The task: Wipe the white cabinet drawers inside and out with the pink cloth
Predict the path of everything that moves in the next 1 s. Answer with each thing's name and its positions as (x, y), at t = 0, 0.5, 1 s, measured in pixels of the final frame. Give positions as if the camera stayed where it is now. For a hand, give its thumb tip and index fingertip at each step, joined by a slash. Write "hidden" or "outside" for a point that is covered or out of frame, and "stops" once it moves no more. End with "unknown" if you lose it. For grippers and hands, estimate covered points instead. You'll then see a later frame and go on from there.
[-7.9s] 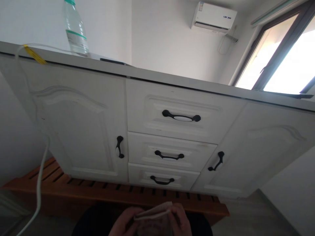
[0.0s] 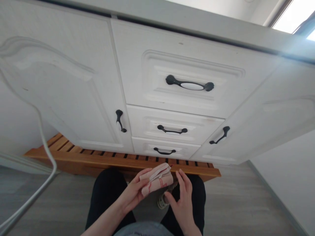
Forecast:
pink cloth: (157, 180) (155, 188) (154, 197)
left hand: (150, 179)/(150, 170) (151, 190)/(154, 179) (154, 193)/(158, 188)
right hand: (166, 193)/(174, 175) (163, 188)/(160, 189) (163, 186)/(160, 188)

